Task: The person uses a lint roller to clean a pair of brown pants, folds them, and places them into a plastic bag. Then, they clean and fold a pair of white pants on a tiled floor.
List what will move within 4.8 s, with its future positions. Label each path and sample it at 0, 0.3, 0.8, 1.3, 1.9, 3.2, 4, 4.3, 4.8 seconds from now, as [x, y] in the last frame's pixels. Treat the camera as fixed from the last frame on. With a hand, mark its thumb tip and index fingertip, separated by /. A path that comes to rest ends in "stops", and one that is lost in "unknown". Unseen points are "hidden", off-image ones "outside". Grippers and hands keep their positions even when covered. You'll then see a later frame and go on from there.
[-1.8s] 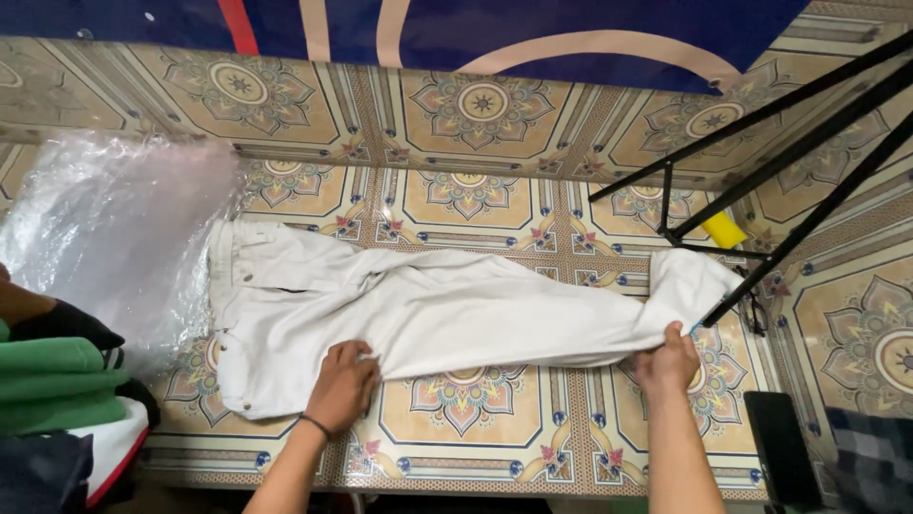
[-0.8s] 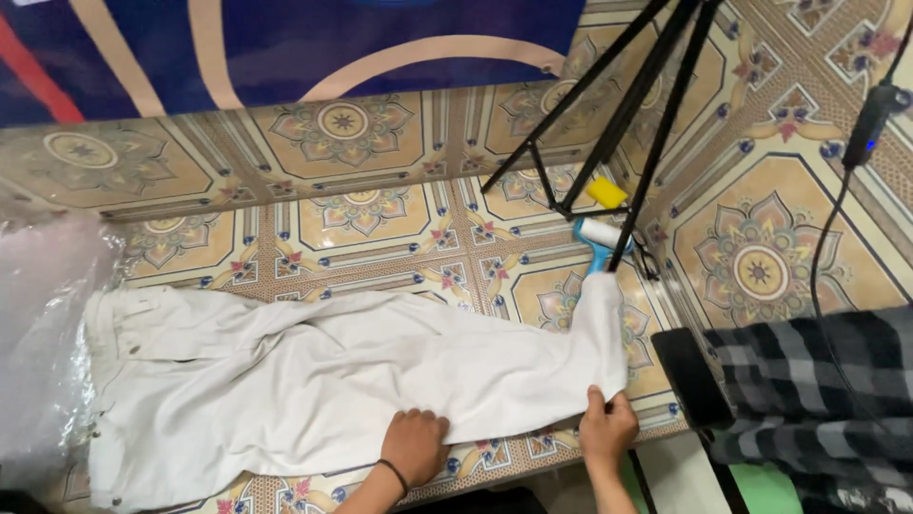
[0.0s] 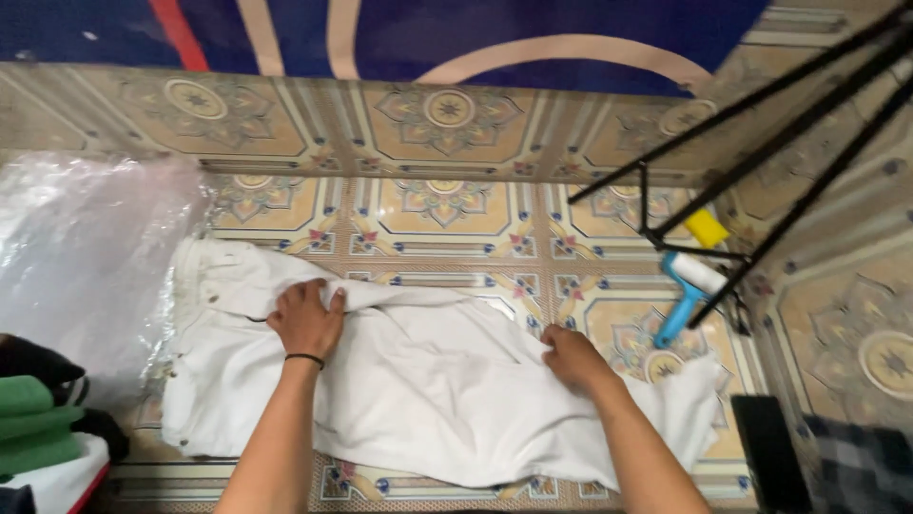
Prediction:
white pants: [414, 371] [419, 351] [410, 352] [417, 362] [406, 366] [390, 319] [363, 351] [350, 346] [357, 343]
left hand: [339, 295]/[323, 289] [321, 265]/[304, 264] [380, 333]/[351, 303] [388, 391]/[345, 347] [296, 285]/[320, 254] [395, 351]/[373, 324] [340, 362]/[317, 330] [477, 408]/[474, 381] [501, 406]/[492, 367]
right hand: [550, 355]/[548, 343] [545, 290]/[546, 289] [530, 334]/[548, 315] [550, 308]/[559, 287] [556, 315]/[555, 302] [507, 363]/[516, 323] [505, 427]/[511, 392] [638, 389]/[668, 383] [698, 471]/[719, 466]

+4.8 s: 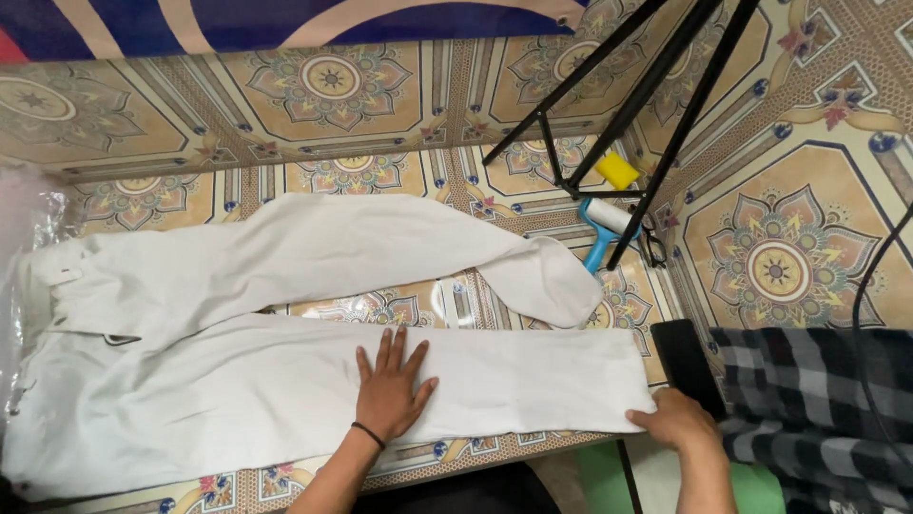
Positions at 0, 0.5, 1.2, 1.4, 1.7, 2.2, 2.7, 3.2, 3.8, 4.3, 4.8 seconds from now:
white pants: [278, 343] [322, 325] [289, 334] [279, 326] [273, 328] [257, 319] [268, 325] [283, 305] [280, 306] [281, 305] [299, 290]
left hand: [436, 380]/[425, 344] [347, 348]/[345, 339] [81, 290]/[28, 303] [87, 290]/[34, 303] [96, 300]/[64, 304] [88, 282]/[66, 272] [182, 297]/[164, 288] [336, 290]/[313, 280] [405, 280]/[403, 279] [418, 293]/[417, 280] [529, 274]/[534, 246]
right hand: [626, 406]/[647, 398] [471, 317]/[470, 294] [226, 288]/[217, 283] [183, 262]/[175, 246] [180, 258]/[179, 238] [184, 226]/[189, 210] [207, 269]/[191, 241] [473, 273]/[479, 253] [564, 224]/[560, 208] [567, 280]/[575, 267] [579, 249]/[596, 232]

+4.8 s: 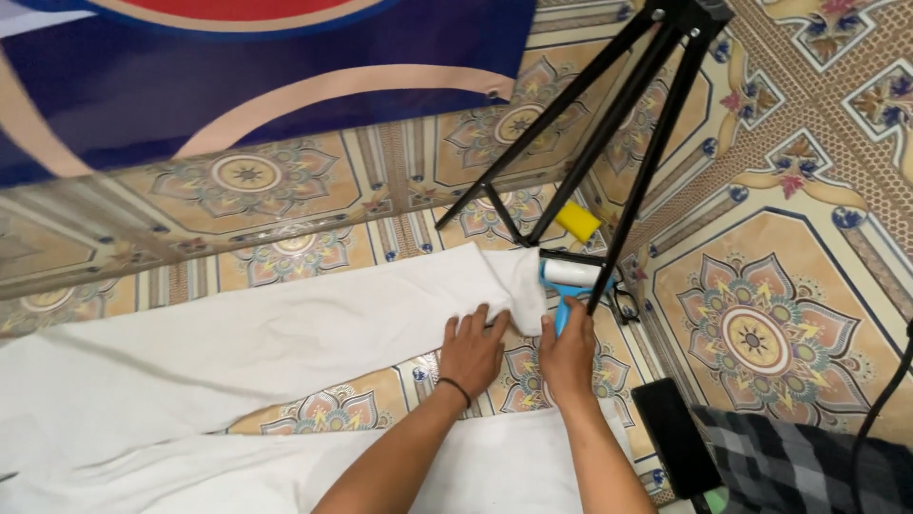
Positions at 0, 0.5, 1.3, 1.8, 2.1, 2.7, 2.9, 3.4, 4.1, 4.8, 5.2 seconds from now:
white pants: [250, 393] [269, 377] [254, 448] [273, 437] [249, 434] stops
blue lint roller: [571, 288] [573, 334] [531, 383] [401, 331] [396, 348] [539, 349] [534, 329] [560, 340] [609, 379] [536, 314] [536, 301]
left hand: [501, 346]/[503, 315] [517, 331]/[516, 332] [386, 404]/[383, 385] [177, 445]/[154, 424] [116, 450]/[88, 438] [433, 438]/[416, 389] [455, 425]/[440, 386] [472, 401]/[467, 373] [537, 395]/[540, 359] [499, 385]/[491, 360] [497, 383]/[490, 361]
right hand: [550, 321]/[566, 299] [585, 396]/[608, 363] [552, 433]/[562, 405] [400, 367]/[418, 369] [388, 389]/[413, 367] [523, 384]/[548, 373] [538, 371]/[551, 364] [550, 376]/[562, 376] [598, 418]/[608, 418] [539, 350]/[553, 330] [542, 341]/[555, 322]

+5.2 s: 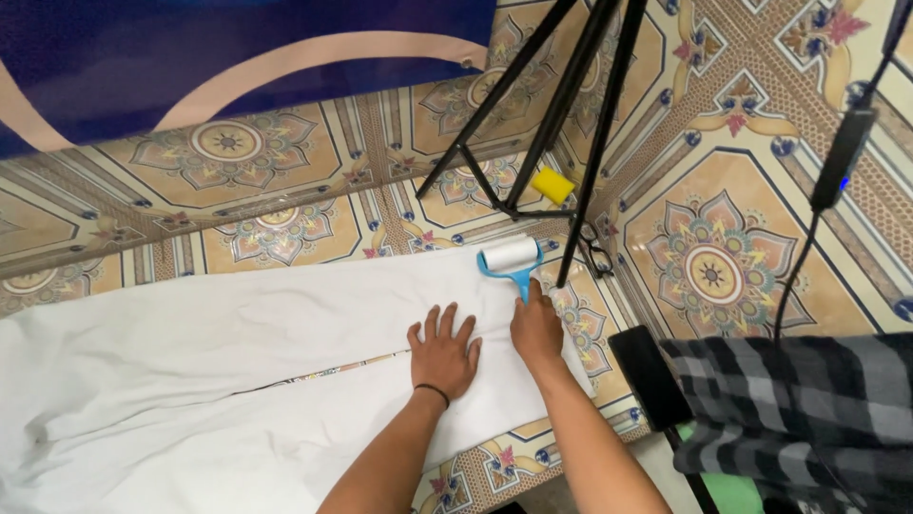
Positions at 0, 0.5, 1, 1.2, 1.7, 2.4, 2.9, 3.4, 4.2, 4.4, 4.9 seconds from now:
blue lint roller: [514, 266] [550, 363] [555, 399] [519, 391] [480, 324] [479, 297] [361, 291] [332, 284] [421, 247] [388, 265] [371, 257]
left hand: [479, 341]/[472, 323] [479, 342]/[472, 320] [454, 359]/[450, 345] [422, 362]/[413, 343] [409, 367]/[397, 348] [406, 367]/[395, 356] [401, 374]/[394, 373] [414, 367]/[406, 335] [438, 359]/[436, 334] [378, 336]/[381, 330] [273, 370]/[250, 306]
right hand: [521, 302]/[533, 285] [558, 406]/[570, 378] [584, 441]/[581, 409] [554, 423]/[545, 395] [495, 357]/[502, 333] [512, 314]/[505, 292] [399, 297]/[384, 282] [367, 290]/[365, 268] [451, 268]/[458, 249] [410, 291]/[421, 278] [387, 284]/[405, 271]

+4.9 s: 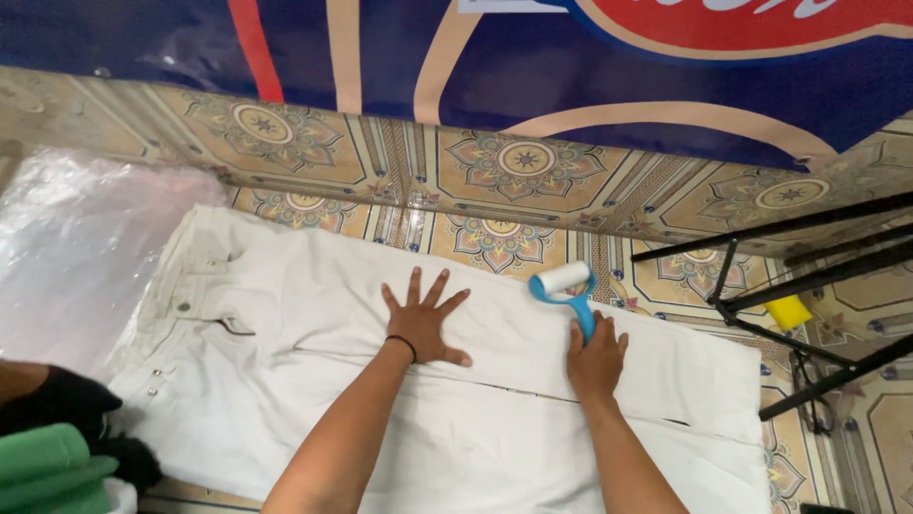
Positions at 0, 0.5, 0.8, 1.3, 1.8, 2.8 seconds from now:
blue lint roller: [568, 291] [552, 277] [529, 303] [673, 405] [608, 416] [587, 445]
left hand: [472, 363]/[466, 294] [492, 340]/[492, 297] [495, 373]/[491, 301] [547, 498]/[555, 443] [531, 463]/[527, 429] [520, 452]/[512, 412]
right hand: [575, 324]/[593, 318] [549, 314]/[564, 312] [539, 339]/[553, 328] [658, 443]/[676, 445] [637, 466]/[647, 444] [626, 476]/[622, 447]

